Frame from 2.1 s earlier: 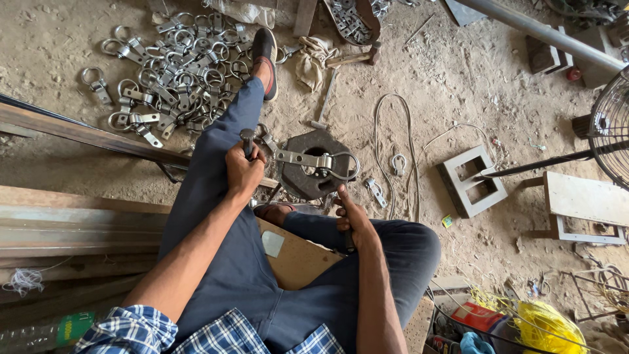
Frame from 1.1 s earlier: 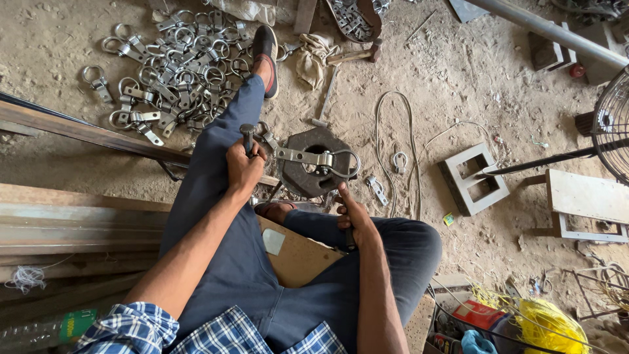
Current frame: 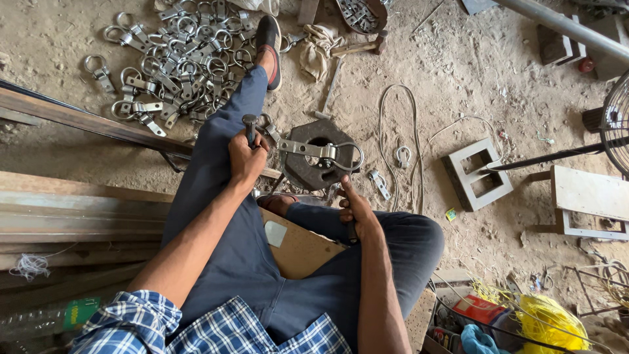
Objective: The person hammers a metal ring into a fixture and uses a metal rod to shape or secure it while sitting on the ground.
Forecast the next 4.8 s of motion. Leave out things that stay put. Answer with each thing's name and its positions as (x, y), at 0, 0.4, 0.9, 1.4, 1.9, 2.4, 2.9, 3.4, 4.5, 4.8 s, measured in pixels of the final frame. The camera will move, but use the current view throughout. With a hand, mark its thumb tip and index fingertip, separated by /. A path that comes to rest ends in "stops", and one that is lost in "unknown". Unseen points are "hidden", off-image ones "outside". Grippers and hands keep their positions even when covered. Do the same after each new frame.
steel punch rod: (251, 132) (250, 132) (243, 124) (249, 115) (264, 134) (274, 139) (280, 138) (291, 143) stops
left hand: (256, 149)/(258, 147) (256, 150)/(257, 147) (253, 135)/(254, 134) (261, 127)/(262, 114) (277, 140)/(280, 129) (287, 143)/(287, 132) (291, 145)/(290, 121) (300, 148)/(297, 132) (298, 146)/(296, 141) (300, 147)/(294, 140)

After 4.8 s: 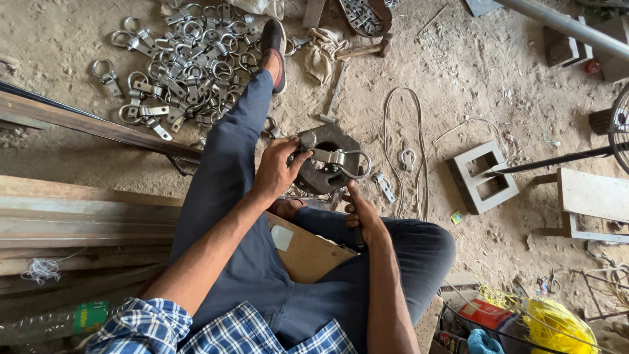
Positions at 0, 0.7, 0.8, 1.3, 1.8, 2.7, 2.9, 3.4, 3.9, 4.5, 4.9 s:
ball-peen hammer: (354, 198) (399, 180) (412, 172) (366, 181) (338, 171) (344, 201) (350, 198) (357, 181) (356, 179) (354, 181) (359, 178)
steel punch rod: (302, 147) (301, 147) (302, 148) (301, 149) (300, 150) (302, 148) (300, 145) (300, 148) (282, 128) (286, 122) (291, 128)
left hand: (311, 154)/(305, 147) (310, 154)/(305, 150) (310, 154)/(305, 150) (310, 154)/(306, 150) (309, 154)/(304, 146) (308, 151)/(303, 145) (308, 150)/(304, 146) (307, 153)/(304, 149) (294, 137)/(296, 132) (300, 132)/(297, 125) (301, 138)/(300, 135)
right hand: (352, 184)/(342, 199) (390, 194)/(382, 195) (402, 195)/(392, 189) (356, 207)/(351, 203) (334, 201)/(345, 192) (340, 232)/(342, 235) (344, 227)/(343, 229) (349, 204)/(356, 203) stops

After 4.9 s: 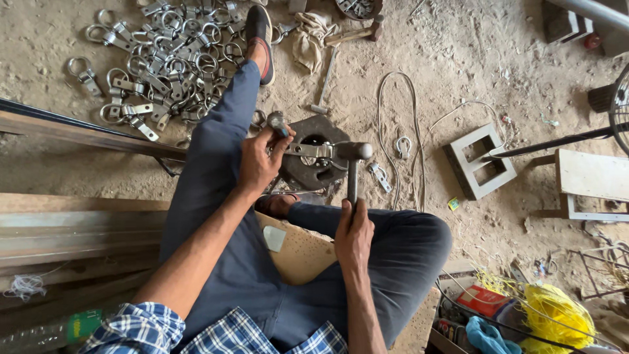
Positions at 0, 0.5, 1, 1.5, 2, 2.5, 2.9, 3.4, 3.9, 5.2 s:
ball-peen hammer: (353, 175) (408, 132) (333, 160) (333, 182) (311, 147) (308, 145) (317, 140) (306, 141) (321, 143) (325, 143)
steel punch rod: (279, 127) (282, 135) (286, 132) (287, 134) (284, 138) (284, 139) (280, 135) (280, 136) (286, 135) (289, 135)
right hand: (346, 203)/(352, 200) (378, 185)/(375, 182) (331, 201)/(342, 193) (336, 212)/(338, 219) (316, 185)/(321, 179) (316, 179)/(318, 177) (320, 180)/(326, 192) (312, 179)/(322, 179) (326, 178)/(330, 182) (329, 179)/(332, 181)

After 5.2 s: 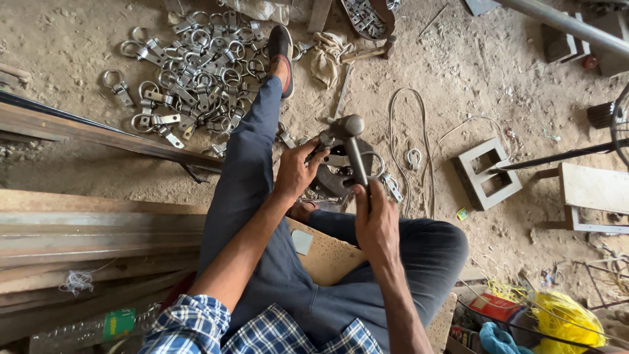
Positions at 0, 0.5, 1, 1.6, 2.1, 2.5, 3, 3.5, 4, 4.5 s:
ball-peen hammer: (354, 155) (353, 161) (368, 185) stops
steel punch rod: (317, 148) (321, 154) (325, 149) (333, 154) (341, 164) (330, 155) stops
left hand: (327, 152)/(324, 146) (327, 154)/(323, 149) (328, 155)/(326, 147) (333, 161)/(331, 148) (334, 168)/(339, 153) (332, 161)/(330, 148) stops
right hand: (358, 188)/(359, 191) (364, 192)/(369, 181) (370, 214)/(373, 219) (366, 209)/(368, 216) (364, 208)/(365, 213) (364, 208)/(366, 210) (364, 208)/(365, 214) (363, 208)/(366, 209) stops

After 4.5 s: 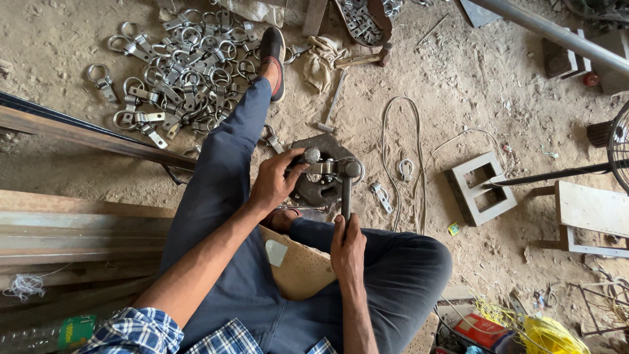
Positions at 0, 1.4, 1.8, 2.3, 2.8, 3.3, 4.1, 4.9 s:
steel punch rod: (303, 159) (303, 159) (303, 159) (303, 158) (304, 159) (302, 159) (302, 156) (270, 140)
left hand: (306, 164)/(304, 152) (306, 165)/(304, 152) (306, 165)/(303, 152) (306, 165)/(304, 152) (306, 165)/(304, 151) (306, 164)/(304, 152) (306, 162)/(303, 151) (284, 150)/(284, 144)

